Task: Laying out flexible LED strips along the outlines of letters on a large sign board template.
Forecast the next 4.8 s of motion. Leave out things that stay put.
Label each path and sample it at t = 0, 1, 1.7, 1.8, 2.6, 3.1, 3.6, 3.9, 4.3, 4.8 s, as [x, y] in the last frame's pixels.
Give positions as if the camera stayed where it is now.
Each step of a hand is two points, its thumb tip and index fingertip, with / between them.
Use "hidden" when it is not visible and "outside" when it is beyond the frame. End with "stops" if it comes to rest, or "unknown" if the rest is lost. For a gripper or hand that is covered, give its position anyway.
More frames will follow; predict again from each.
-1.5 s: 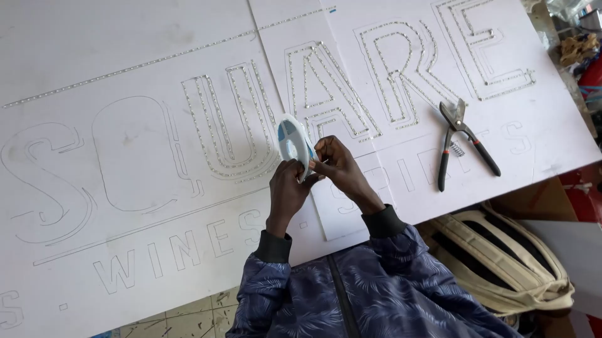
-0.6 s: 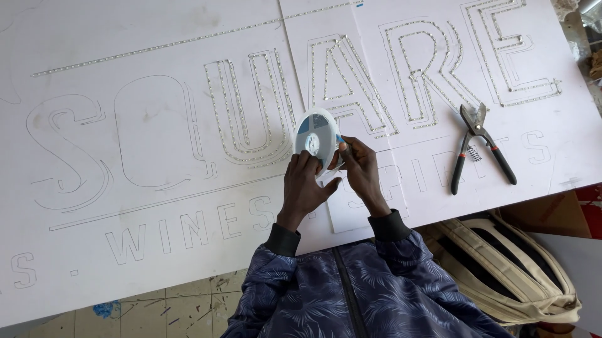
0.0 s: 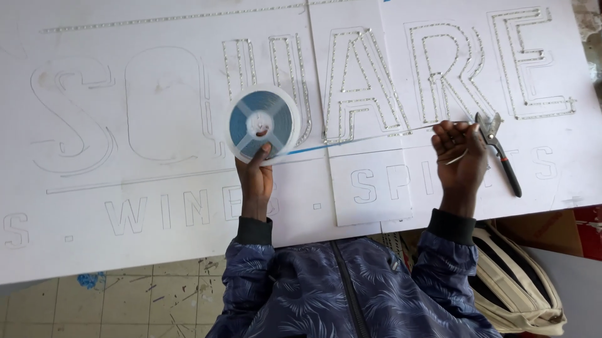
white and blue LED strip reel: [261, 124] [299, 154] [263, 135] [288, 133] [297, 139] [264, 155] [153, 150] [132, 146] [105, 157] [96, 156]
black-handled metal snips: [493, 146] [493, 146] [493, 146] [493, 146] [490, 154] [461, 140] [288, 136] [244, 152] [297, 153] [288, 167]
flexible LED strip with blue backing: [353, 141] [345, 134] [357, 138] [347, 135] [371, 135] [346, 134] [269, 108] [268, 89] [246, 94] [263, 83]
left hand: [270, 144]/[250, 128] [293, 169]/[289, 156] [264, 148]/[260, 135] [287, 147]/[284, 134] [297, 153]/[291, 142] [268, 173]/[257, 156] [164, 166]/[162, 158] [140, 165]/[142, 158] [116, 175]/[122, 174] [100, 178]/[124, 165]
right hand: [477, 125]/[461, 126] [339, 142]/[320, 142] [379, 140]/[367, 137] [350, 147]/[348, 135] [453, 156]/[501, 138] [457, 150]/[465, 133] [297, 151]/[299, 134] [261, 166]/[261, 153] [293, 162]/[301, 149] [257, 143]/[252, 141]

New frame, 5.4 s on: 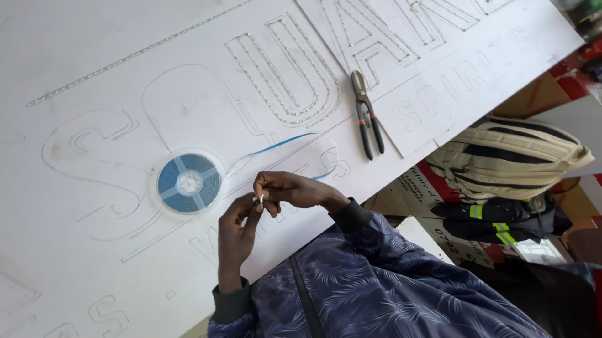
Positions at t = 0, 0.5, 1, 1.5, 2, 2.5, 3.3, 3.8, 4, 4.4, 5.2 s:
flexible LED strip with blue backing: [310, 135] [312, 188] [329, 167] [330, 162] [336, 144] [339, 147] [303, 135] [301, 139] [300, 139] [299, 140] [294, 139]
left hand: [261, 206]/[261, 195] [236, 204]/[240, 197] [253, 198]/[250, 183] [253, 200]/[246, 182] [233, 210]/[227, 187] [258, 219]/[259, 208] [249, 195]/[252, 190] [266, 197]/[266, 184] [265, 197]/[266, 184] [260, 203]/[263, 188] [256, 205]/[256, 192]
right hand: [261, 194]/[256, 198] [380, 82]/[402, 55] [255, 199]/[247, 201] [263, 180]/[258, 176] [261, 214]/[254, 217] [263, 217]/[260, 217] [266, 189]/[262, 186] [271, 187]/[263, 185] [271, 188]/[264, 186] [266, 191]/[259, 193] [262, 194]/[254, 194]

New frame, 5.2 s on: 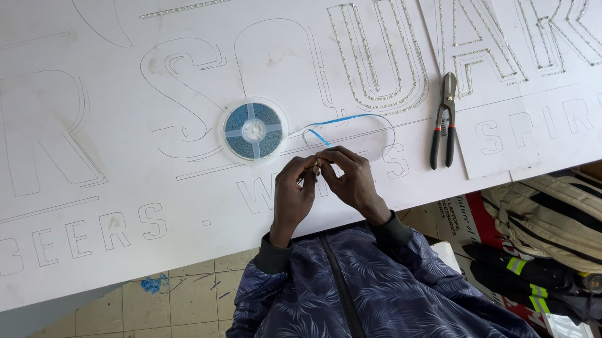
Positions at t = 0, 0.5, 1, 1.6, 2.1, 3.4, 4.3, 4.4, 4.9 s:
left hand: [314, 167]/[319, 154] [314, 169]/[321, 156] [315, 169]/[322, 155] [319, 163]/[326, 151] [317, 164]/[323, 153] [311, 162]/[316, 153] [308, 163]/[312, 153] [306, 163]/[311, 153] [301, 160]/[306, 149]
right hand: [322, 160]/[316, 157] [322, 161]/[316, 161] [325, 157]/[319, 156] [326, 152]/[318, 152] [324, 151]/[316, 153] [317, 152]/[310, 152] [313, 152]/[307, 153] [312, 151]/[307, 152] [305, 149]/[298, 150]

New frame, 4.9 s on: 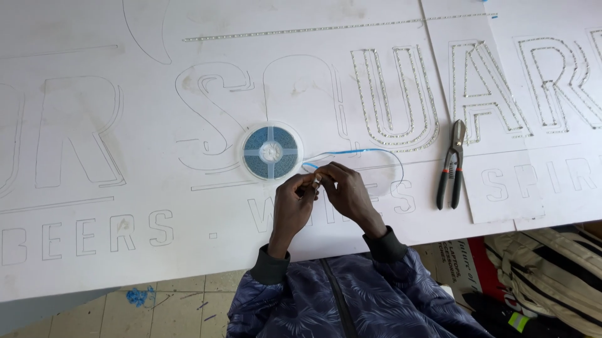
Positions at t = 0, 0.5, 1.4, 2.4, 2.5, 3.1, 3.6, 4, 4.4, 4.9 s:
flexible LED strip with blue backing: [384, 150] [386, 150] [383, 149] [343, 153] [333, 144] [328, 156] [337, 142] [337, 141] [333, 143] [328, 144]
left hand: [315, 184]/[321, 175] [317, 178]/[323, 170] [320, 175]/[322, 163] [250, 175]/[246, 159] [201, 175]/[192, 158] [307, 180]/[310, 172] [314, 177]/[317, 175] [322, 176]/[324, 179] [318, 173]/[319, 178] [317, 177]/[319, 184]
right hand: [320, 175]/[313, 174] [324, 168]/[317, 167] [327, 167]/[322, 166] [423, 141]/[420, 148] [467, 135]/[460, 141] [341, 158]/[338, 148] [317, 181]/[308, 173] [323, 177]/[316, 174] stops

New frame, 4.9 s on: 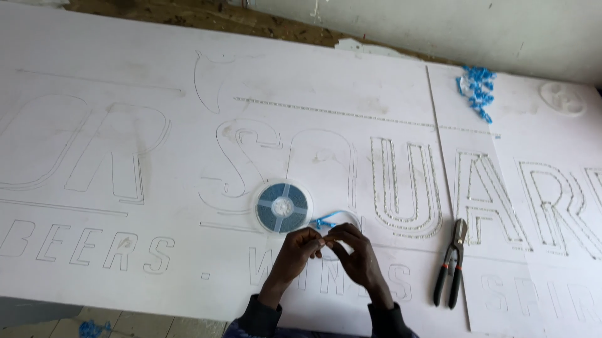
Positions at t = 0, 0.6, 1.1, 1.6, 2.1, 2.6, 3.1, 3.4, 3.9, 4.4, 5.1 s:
white and blue LED strip reel: [282, 207] [282, 207] [282, 207] [282, 207] [282, 207] [282, 207] [282, 207] [300, 203] [300, 201] [294, 200] [261, 198]
flexible LED strip with blue backing: [339, 213] [340, 213] [341, 223] [347, 216] [296, 220] [357, 189] [362, 221] [383, 187] [395, 192] [386, 202] [381, 243]
left hand: [322, 242]/[323, 248] [330, 241]/[328, 239] [324, 233]/[322, 212] [335, 236]/[342, 238] [187, 181]/[195, 176] [116, 187]/[121, 182] [348, 226]/[367, 219] [315, 211]/[314, 187] [318, 204]/[307, 182] [282, 189]/[263, 190] [281, 190]/[278, 171]
right hand: [327, 243]/[325, 239] [335, 232]/[332, 229] [354, 230]/[350, 227] [338, 243]/[331, 241] [365, 251]/[360, 241] [530, 224]/[525, 215] [349, 249]/[346, 223] [382, 229]/[378, 216] [331, 211]/[329, 197] [400, 221]/[400, 205] [280, 232]/[284, 210]

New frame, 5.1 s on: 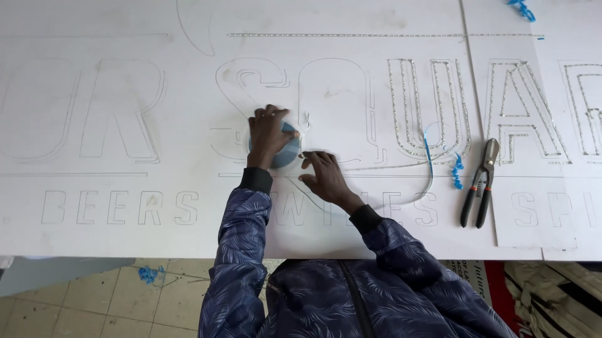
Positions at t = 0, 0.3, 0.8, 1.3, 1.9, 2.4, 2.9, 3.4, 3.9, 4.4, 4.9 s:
white and blue LED strip reel: [276, 145] [280, 152] [263, 114] [270, 120] [281, 154] [285, 142] [284, 143] [244, 103] [216, 106] [152, 115] [152, 115]
flexible LED strip with blue backing: [404, 178] [408, 171] [400, 127] [379, 123] [392, 134] [407, 135] [384, 156] [407, 151] [405, 149] [426, 134] [419, 137]
left hand: [295, 135]/[289, 114] [283, 130]/[265, 127] [250, 157]/[237, 139] [291, 149]/[287, 133] [300, 182]/[294, 169] [291, 163]/[292, 153] [306, 139]/[313, 126] [228, 136]/[213, 117] [260, 129]/[245, 112] [342, 149]/[343, 132] [382, 126]/[382, 123]
right hand: [299, 178]/[301, 155] [306, 176]/[305, 159] [415, 133]/[418, 117] [339, 141]/[352, 118] [326, 146]/[320, 131] [420, 154]/[425, 135] [340, 130]/[336, 119] [464, 146]/[485, 137] [441, 145]/[463, 131] [396, 154]/[416, 135] [429, 178]/[452, 166]

